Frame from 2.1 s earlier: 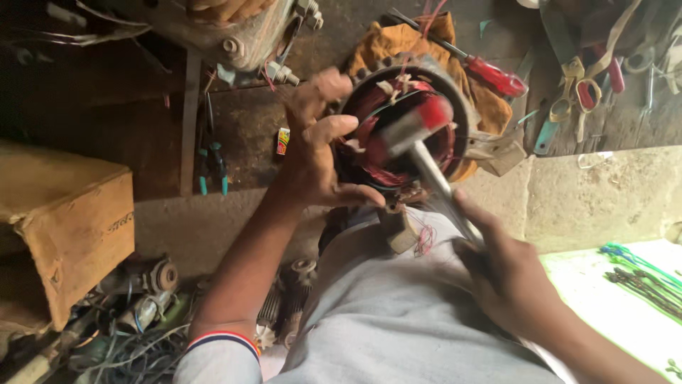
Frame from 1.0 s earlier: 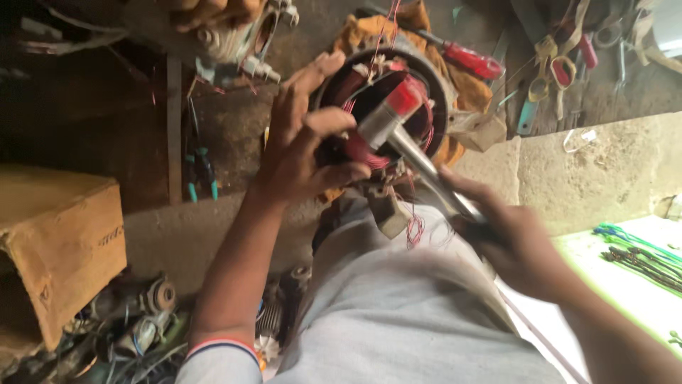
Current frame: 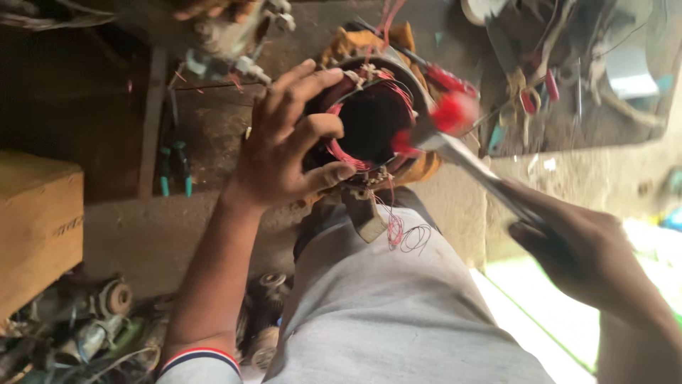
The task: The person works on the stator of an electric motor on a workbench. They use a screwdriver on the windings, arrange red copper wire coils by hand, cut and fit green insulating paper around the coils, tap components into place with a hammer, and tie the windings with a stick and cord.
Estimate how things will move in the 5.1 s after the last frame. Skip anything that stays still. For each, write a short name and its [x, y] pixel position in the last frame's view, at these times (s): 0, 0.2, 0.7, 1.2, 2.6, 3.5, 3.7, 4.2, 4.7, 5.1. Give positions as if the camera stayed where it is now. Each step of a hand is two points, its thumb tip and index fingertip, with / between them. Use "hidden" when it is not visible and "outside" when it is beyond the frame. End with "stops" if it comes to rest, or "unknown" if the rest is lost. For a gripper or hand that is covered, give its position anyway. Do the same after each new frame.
motor stator with red copper windings: [369, 122] [373, 127] [373, 127] [395, 133] [369, 125] [422, 145] [414, 140] stops
red-tipped mallet with steel handle: [469, 162] [554, 182] [507, 72] [538, 64] [507, 121] stops
left hand: [360, 174]/[336, 126] [361, 168]/[359, 76] [437, 97]/outside [436, 86]/[405, 7] [258, 66]/[287, 26] [421, 215]/[363, 189] [411, 223]/[373, 198] [457, 197]/[462, 176] [359, 145]/[353, 141] [387, 327]/[375, 323]
right hand: [522, 241]/[519, 197] [580, 235]/[584, 191] [526, 114]/[518, 83] [500, 91]/[505, 62] [444, 193]/[467, 130] outside outside [418, 201]/[427, 145] [412, 95]/[419, 91] [421, 199]/[412, 188]

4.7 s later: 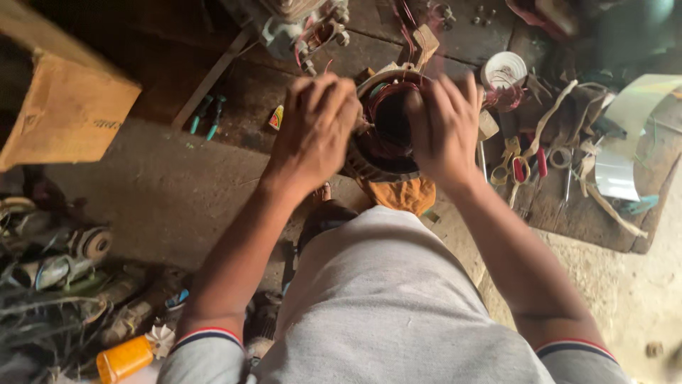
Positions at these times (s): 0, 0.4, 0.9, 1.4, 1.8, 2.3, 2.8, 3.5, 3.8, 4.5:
left hand: [357, 116]/[354, 112] [323, 250]/[315, 246] [357, 162]/[367, 136] [390, 163]/[406, 158] [465, 110]/[463, 102] [506, 97]/[475, 93] [462, 103]/[453, 85] outside/[299, 342] [332, 178]/[332, 171] [412, 188]/[404, 177]
right hand: [411, 101]/[418, 101] [392, 179]/[387, 163] [407, 157]/[405, 155] [655, 288]/[653, 280] [473, 119]/[479, 110] [490, 111]/[493, 102] [453, 127]/[492, 70] [472, 93]/[463, 93] [631, 100]/[616, 93] [463, 172]/[464, 162]

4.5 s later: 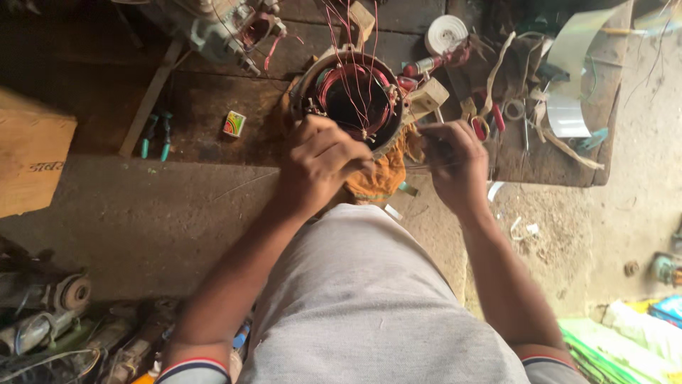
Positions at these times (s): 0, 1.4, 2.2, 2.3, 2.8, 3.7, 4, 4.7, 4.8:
thin yellow stick-like sleeve: hidden hidden hidden hidden [126, 47] [175, 86] [170, 106] [407, 176] [408, 176]
left hand: [376, 166]/[365, 157] [330, 200]/[318, 179] [295, 188]/[290, 177] [278, 184]/[271, 173] [23, 178]/[4, 170] [173, 62]/[175, 60] [177, 102]/[190, 107] [314, 188]/[322, 192] [319, 193]/[321, 193]
right hand: [424, 141]/[423, 131] [466, 141]/[467, 131] [416, 155]/[414, 149] [407, 157]/[407, 152] [407, 183]/[408, 180] [344, 218]/[343, 206] [302, 198]/[298, 184] [399, 194]/[404, 188] [428, 179]/[436, 174]

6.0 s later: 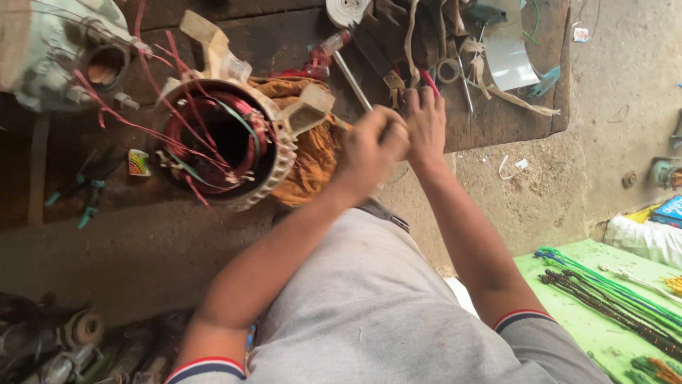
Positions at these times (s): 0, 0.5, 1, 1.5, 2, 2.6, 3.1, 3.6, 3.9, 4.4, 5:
thin yellow stick-like sleeve: [357, 112] [396, 52] [410, 108] [426, 172] [529, 102] [584, 167] [585, 165] [547, 176] [541, 185] [492, 152] hidden
brass-handled scissors: [394, 83] [406, 107] [413, 126] [386, 99] stops
left hand: [403, 129]/[403, 129] [383, 60]/[382, 66] [394, 74]/[389, 74] [451, 197]/[446, 201] [311, 131]/[314, 111] [423, 170]/[454, 143] [422, 171]/[452, 145] [424, 169]/[443, 148] [429, 170]/[440, 149] [404, 137]/[417, 114] [366, 170]/[378, 157]
right hand: [395, 105]/[407, 78] [404, 117]/[397, 117] [418, 143]/[415, 160] [438, 150]/[422, 162] [521, 108]/[499, 115] [530, 165]/[542, 146] [527, 167]/[545, 145] [476, 172]/[505, 160] [467, 172]/[492, 162] [433, 159]/[448, 146] [417, 174]/[418, 161]

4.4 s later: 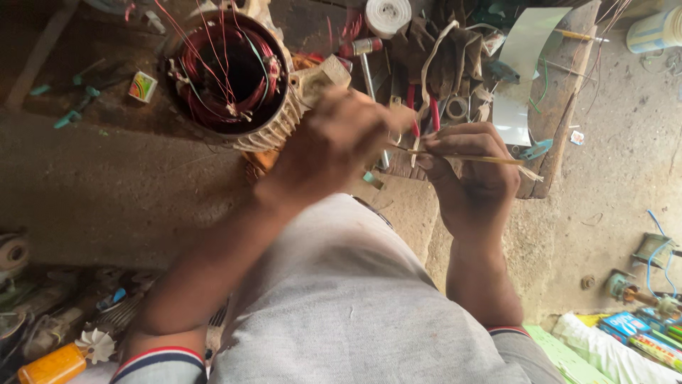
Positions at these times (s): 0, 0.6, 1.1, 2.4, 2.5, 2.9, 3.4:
thin yellow stick-like sleeve: [469, 158] hidden hidden [254, 82] stops
left hand: [397, 131]/[414, 110] [353, 148]/[368, 136] [299, 89]/[304, 78] outside outside outside outside
right hand: [417, 159]/[433, 149] [398, 162]/[402, 151] [370, 195]/[374, 178] [215, 189]/[205, 178] [199, 184]/[187, 175] [79, 175]/[59, 163] outside

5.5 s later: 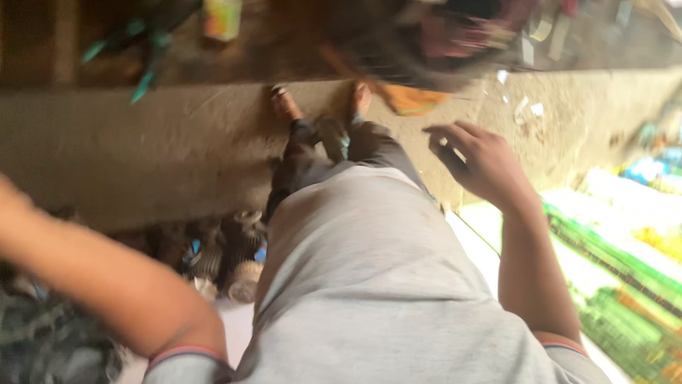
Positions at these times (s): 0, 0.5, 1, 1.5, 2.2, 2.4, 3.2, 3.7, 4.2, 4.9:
brass-handled scissors: [546, 1] [546, 1] [546, 1] [546, 1] [546, 1] [546, 1] [546, 1] [546, 1] [546, 1] outside
pale green insulating paper strip: hidden hidden hidden hidden hidden outside [549, 136] [478, 97] [478, 131] outside
right hand: [433, 147]/[426, 134] [453, 191]/[451, 186] [498, 130]/[495, 122] outside outside outside [615, 137]/[634, 116] [532, 122]/[541, 107] [470, 152]/[490, 138] outside

